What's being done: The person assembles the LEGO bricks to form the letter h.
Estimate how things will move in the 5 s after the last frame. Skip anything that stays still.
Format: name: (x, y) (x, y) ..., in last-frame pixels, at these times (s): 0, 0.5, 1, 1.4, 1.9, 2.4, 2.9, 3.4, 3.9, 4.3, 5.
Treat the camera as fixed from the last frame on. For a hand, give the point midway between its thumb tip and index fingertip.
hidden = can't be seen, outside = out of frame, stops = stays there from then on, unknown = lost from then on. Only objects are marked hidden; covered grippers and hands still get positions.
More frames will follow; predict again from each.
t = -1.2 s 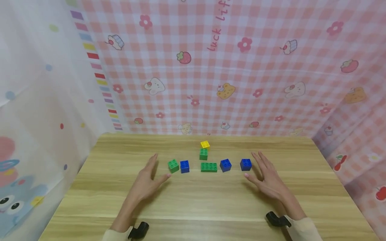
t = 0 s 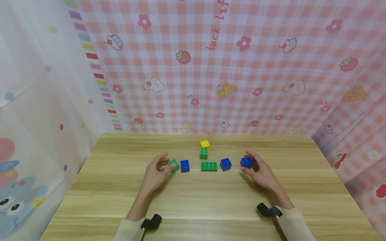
green square LEGO brick: (173, 165) (173, 165) (173, 165) (173, 166) (173, 168) (174, 170) (176, 171) (178, 173) (179, 174) (182, 176) (186, 178)
blue square LEGO brick: (246, 163) (246, 163) (246, 163) (245, 164) (245, 165) (242, 167) (240, 169) (238, 171) (235, 173) (233, 174) (230, 175)
left hand: (172, 157) (173, 161) (174, 162) (173, 163) (174, 166) (175, 168) (176, 170) (178, 171) (180, 172) (182, 173) (185, 176)
right hand: (241, 157) (241, 157) (240, 160) (240, 161) (239, 162) (237, 165) (235, 167) (232, 169) (230, 171) (228, 172) (225, 173)

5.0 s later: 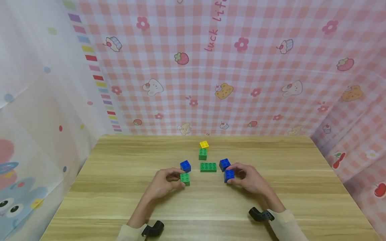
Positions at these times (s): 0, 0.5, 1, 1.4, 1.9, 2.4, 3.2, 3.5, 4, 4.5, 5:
green square LEGO brick: (185, 179) (188, 180) (192, 180) (196, 180) (198, 180) (202, 180) (207, 180) (210, 179) (213, 180) stops
blue square LEGO brick: (229, 175) (228, 176) (226, 177) (224, 177) (222, 177) (221, 177) (222, 172) (221, 169) (218, 170) (217, 172) (216, 173)
left hand: (185, 177) (188, 177) (192, 177) (195, 177) (197, 177) (201, 177) (206, 177) (208, 176) (211, 175) stops
right hand: (224, 173) (223, 174) (221, 175) (219, 175) (217, 175) (217, 174) (216, 170) (215, 167) (212, 168) (211, 170) (211, 170)

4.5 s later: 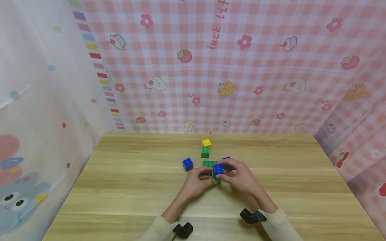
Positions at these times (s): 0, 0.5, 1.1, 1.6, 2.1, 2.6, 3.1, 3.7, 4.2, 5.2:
left hand: (214, 173) (213, 173) (213, 173) (214, 173) (214, 174) (214, 173) (213, 172) (204, 168) (193, 160) (188, 161)
right hand: (213, 168) (213, 168) (213, 169) (213, 169) (213, 169) (213, 169) (214, 168) (218, 166) (225, 162) (223, 160)

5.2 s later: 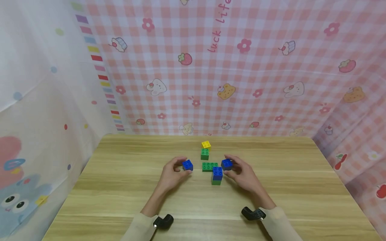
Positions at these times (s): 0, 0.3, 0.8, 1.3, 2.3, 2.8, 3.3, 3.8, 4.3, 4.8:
blue square LEGO brick: (188, 165) (187, 165) (187, 166) (187, 170) (190, 175) (191, 176) (193, 180) (195, 181) (197, 183) (200, 186)
blue square LEGO brick: (227, 165) (227, 165) (228, 168) (229, 171) (230, 177) (230, 180) (229, 182) (226, 185) (223, 189) (220, 190)
left hand: (188, 162) (189, 163) (189, 165) (189, 167) (190, 172) (192, 175) (194, 177) (196, 179) (198, 182) (200, 185)
right hand: (222, 161) (222, 161) (223, 164) (224, 168) (225, 174) (224, 178) (223, 180) (221, 183) (218, 185) (215, 186)

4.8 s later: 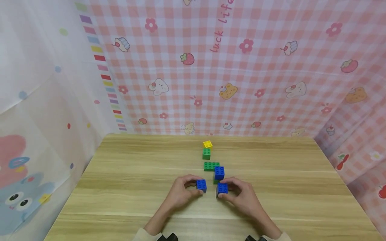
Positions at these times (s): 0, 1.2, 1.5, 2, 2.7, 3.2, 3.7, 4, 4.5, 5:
blue square LEGO brick: (222, 189) (212, 185) (210, 184) (208, 186) stops
right hand: (217, 186) (207, 182) (205, 182) stops

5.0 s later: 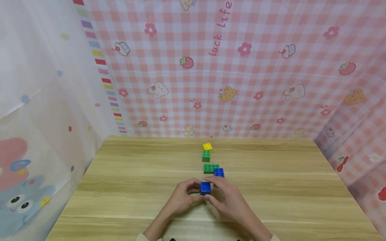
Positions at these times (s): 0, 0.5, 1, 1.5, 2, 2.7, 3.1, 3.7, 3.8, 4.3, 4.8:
blue square LEGO brick: (204, 194) (205, 194) (205, 192) (204, 190) (204, 188) (204, 184) stops
blue square LEGO brick: (206, 187) (205, 186) (204, 184) (204, 182) (204, 179) (204, 177) stops
left hand: (205, 188) (204, 188) (204, 186) (204, 184) (203, 181) (203, 178) stops
right hand: (203, 184) (207, 180) (216, 171) (221, 167) (226, 163) (225, 164) (223, 165) (220, 165) (219, 165) (217, 166) (216, 166)

